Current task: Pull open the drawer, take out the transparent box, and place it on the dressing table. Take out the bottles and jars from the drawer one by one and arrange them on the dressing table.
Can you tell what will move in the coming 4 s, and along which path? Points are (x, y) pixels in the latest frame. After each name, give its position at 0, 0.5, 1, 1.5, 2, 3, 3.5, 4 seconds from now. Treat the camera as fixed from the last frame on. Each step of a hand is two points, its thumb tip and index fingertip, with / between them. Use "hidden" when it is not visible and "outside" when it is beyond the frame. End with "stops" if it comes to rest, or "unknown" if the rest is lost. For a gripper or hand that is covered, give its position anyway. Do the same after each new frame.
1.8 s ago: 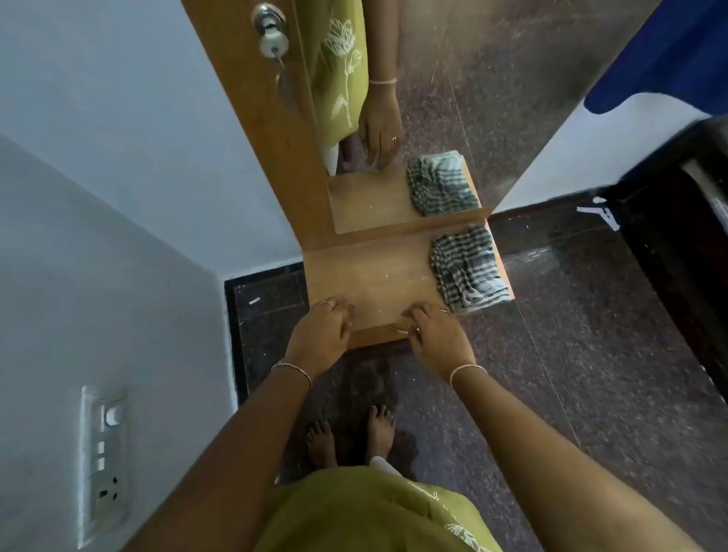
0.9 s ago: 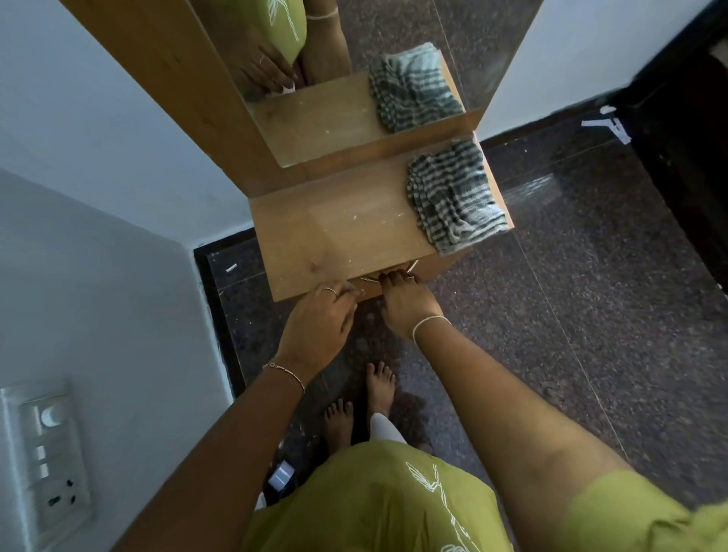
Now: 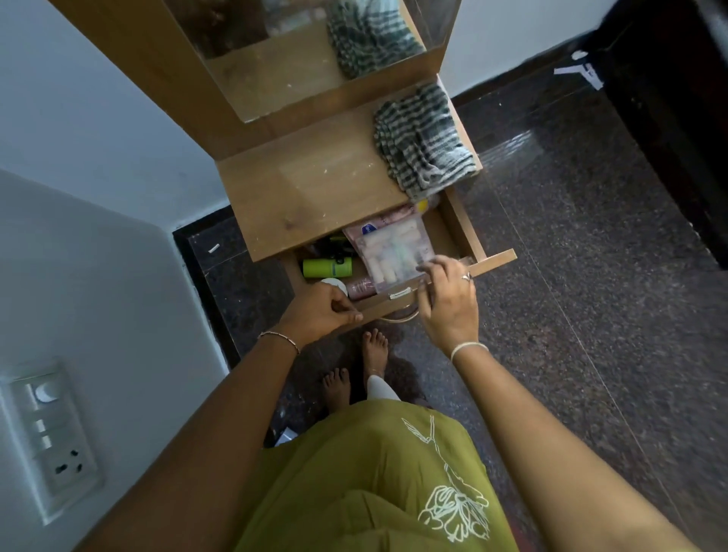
wooden drawer: (384, 262) (385, 277) (385, 285) stops
transparent plastic box: (397, 250) (404, 282) (401, 284) (404, 277) (354, 234) (333, 170) (337, 200) (337, 200)
pink lotion tube: (384, 221) (384, 221) (384, 221) (384, 221) (384, 221) (384, 221) (391, 291) (395, 285)
left hand: (361, 317)/(353, 315) (385, 341)/(376, 337) (377, 285)/(357, 272) (386, 283)/(365, 257) (348, 258)/(327, 227) (332, 197)/(310, 168) (382, 286)/(369, 249) (384, 286)/(373, 255)
right hand: (423, 283)/(424, 272) (418, 277)/(443, 269) (427, 254)/(426, 266) (442, 241)/(429, 254) (398, 213)/(402, 208) (376, 176)/(375, 151) (427, 258)/(423, 246) (433, 252)/(438, 229)

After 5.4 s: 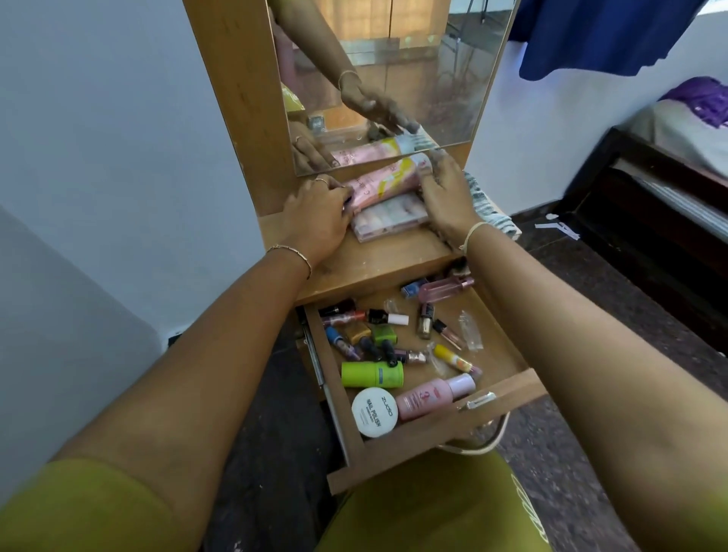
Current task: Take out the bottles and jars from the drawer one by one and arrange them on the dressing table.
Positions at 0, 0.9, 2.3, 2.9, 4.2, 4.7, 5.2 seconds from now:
pink lotion tube: (387, 182) (357, 190) stops
green nail polish bottle: (386, 340) hidden (384, 218) (401, 195) stops
mauve nail polish with dark cap: (411, 356) (402, 356) (432, 209) (417, 183) stops
lime green roll-on bottle: (372, 374) (372, 374) (372, 374) (372, 374) (387, 362) (359, 277) (296, 195)
left hand: (352, 201)/(350, 187) (371, 357)/(396, 338) (387, 204)/(379, 198) (407, 181)/(395, 171) (371, 366)/(381, 337) (364, 274)/(349, 246) (314, 191)/(284, 168)
right hand: (421, 162)/(424, 158) (414, 361)/(410, 347) (430, 216)/(439, 190) (421, 198)/(417, 164) (408, 370)/(409, 344) (380, 307)/(381, 287) (348, 261)/(340, 252)

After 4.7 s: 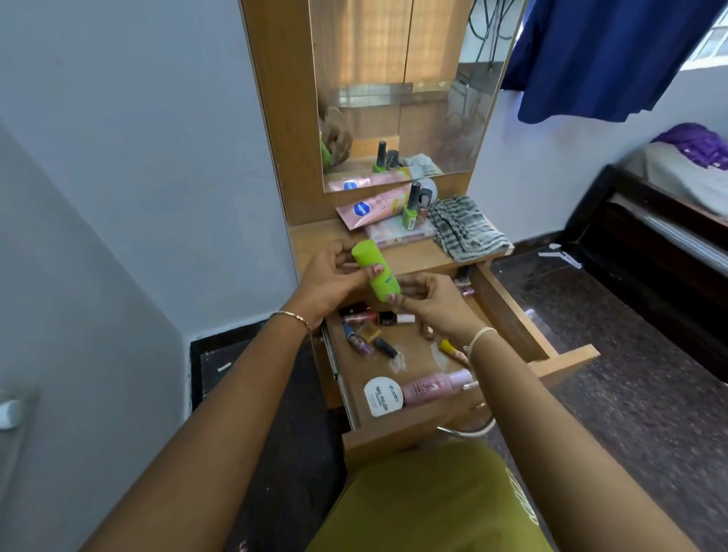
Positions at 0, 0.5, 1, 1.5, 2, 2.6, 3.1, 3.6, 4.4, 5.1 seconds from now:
lime green roll-on bottle: (375, 271) (326, 209) stops
blue and purple lip balm: (356, 340) (356, 340) (356, 340) hidden hidden (378, 313) (345, 265) (294, 219) (297, 219) (300, 216)
mustard nail polish with black cap: (375, 338) (375, 338) (375, 338) (375, 338) (391, 327) (410, 313) (388, 264) (321, 208) (308, 217) (309, 211)
left hand: (378, 272)/(367, 250) (339, 206)/(316, 187) (337, 204)/(307, 184) (381, 330)/(376, 324) (366, 327)/(367, 326) (376, 317)/(376, 308) (341, 255)/(336, 249) (294, 211)/(283, 203) (298, 213)/(292, 202) (302, 215)/(285, 200)
right hand: (391, 301)/(392, 286) (365, 265)/(358, 258) (366, 265)/(364, 265) (416, 314)/(413, 310) (389, 343)/(391, 340) (424, 311)/(423, 310) (394, 250)/(398, 253) (331, 200)/(320, 175) (324, 199)/(320, 190) (325, 200)/(323, 187)

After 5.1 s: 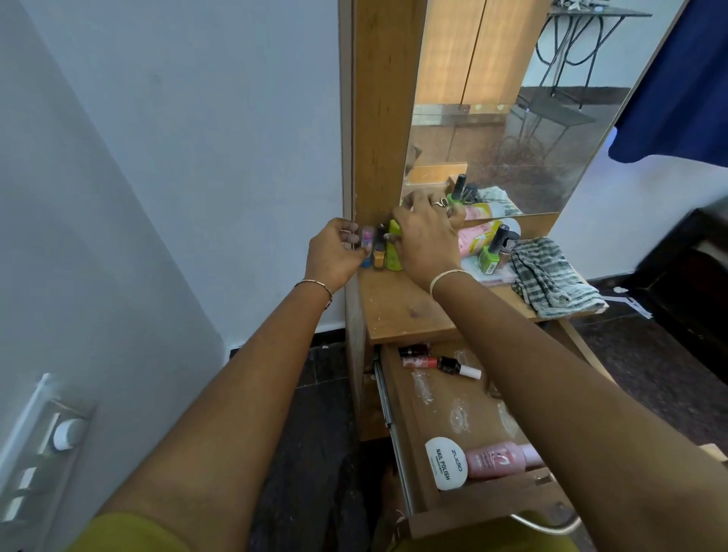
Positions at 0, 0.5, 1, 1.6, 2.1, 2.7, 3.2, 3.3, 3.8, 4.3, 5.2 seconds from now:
red and pink lip balm: (420, 362) (420, 362) (432, 366) (448, 370) (435, 328) (414, 271) (415, 266) (415, 266) (419, 273) stops
dark nail polish with white cap: (457, 368) (457, 368) (457, 368) (477, 368) (486, 323) (432, 271) stops
maroon nail polish with black cap: (413, 351) (413, 351) (413, 351) (413, 351) (413, 351) (413, 351) (413, 351) (413, 351) hidden hidden (454, 373)
small bottle with metallic gold cap: (498, 382) (498, 382) (498, 382) (498, 382) (498, 382) (498, 382) (498, 382) (498, 382) (488, 376) (478, 371) (489, 378)
left hand: (373, 248)/(356, 229) (416, 349)/(419, 347) (421, 368)/(426, 358) (435, 368)/(432, 357) (443, 330)/(430, 316) (420, 260)/(410, 253) (419, 259)/(409, 248) (418, 261)/(405, 248) (433, 375)/(433, 365) (418, 360)/(419, 349) (455, 373)/(447, 367)
right hand: (401, 234)/(399, 220) (456, 332)/(464, 335) (484, 369)/(485, 367) (485, 367)/(489, 366) (497, 318)/(498, 314) (454, 261)/(448, 247) (445, 274)/(445, 251) (445, 282)/(449, 249) (472, 370)/(468, 368) (481, 377)/(468, 367) (513, 398)/(494, 365)

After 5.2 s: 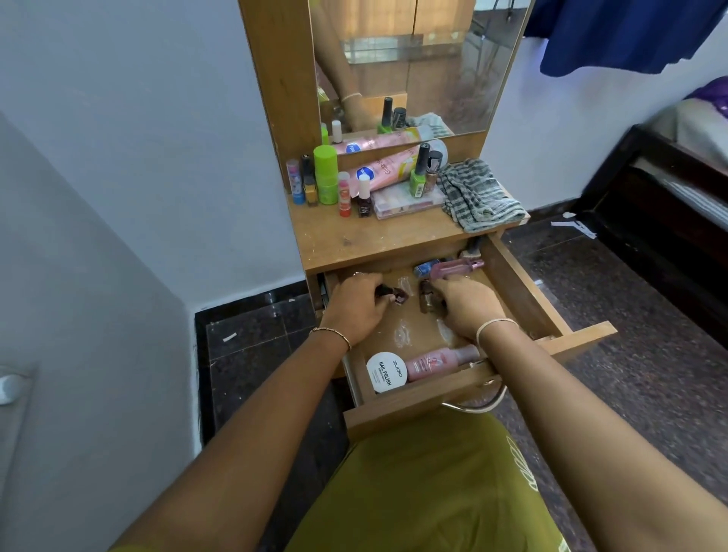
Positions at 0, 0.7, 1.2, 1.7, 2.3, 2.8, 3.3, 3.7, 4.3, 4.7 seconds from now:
maroon nail polish with black cap: (391, 294) (340, 240) (303, 206) (311, 196) (312, 203) stops
small bottle with metallic gold cap: (428, 297) (395, 261) (328, 188) (327, 196) stops
round white jar: (387, 371) (387, 371) (387, 371) (387, 371) (387, 371) (387, 371) (393, 370) (389, 370) (348, 252) (324, 228)
yellow and pink lip balm: (463, 326) (463, 326) (463, 326) (463, 326) (463, 326) (463, 326) (452, 326) (446, 307) (407, 239) (371, 206)
left hand: (391, 293)/(385, 290) (343, 237)/(334, 232) (303, 201)/(291, 186) (312, 199)/(304, 187) (332, 227)/(317, 201) (398, 333)/(404, 315) (391, 385)/(386, 348) (392, 382)/(390, 343) (347, 242)/(328, 238) (319, 221)/(305, 222)
right hand: (449, 311)/(432, 285) (396, 266)/(400, 253) (340, 183)/(331, 164) (331, 186)/(323, 173) (357, 203)/(360, 184) (464, 319)/(476, 316) (458, 331)/(472, 318) (450, 320)/(458, 318) (401, 242)/(415, 231) (375, 202)/(378, 184)

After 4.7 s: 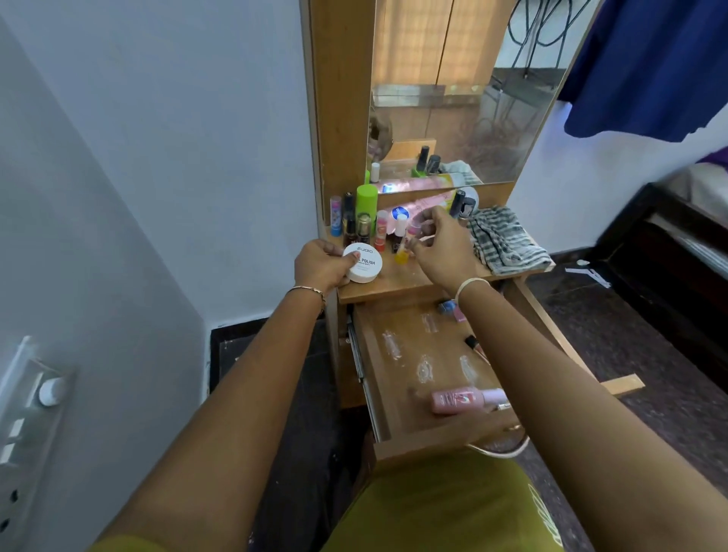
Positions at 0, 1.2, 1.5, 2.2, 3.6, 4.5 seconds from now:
pink bottle with pale cap: (466, 399) (466, 399) (466, 399) (463, 393) (408, 241) (408, 242)
small peach bottle with black cap: (475, 347) (475, 347) (475, 347) (476, 347) (425, 251) (426, 253)
left hand: (357, 255)/(343, 254) (422, 298)/(411, 289) (453, 398)/(455, 372) (450, 398)/(452, 380) (414, 253)/(401, 228) (432, 299)/(429, 293)
right hand: (412, 241)/(416, 225) (453, 274)/(452, 268) (486, 344)/(496, 337) (475, 352)/(484, 348) (429, 252)/(428, 238) (511, 268)/(506, 284)

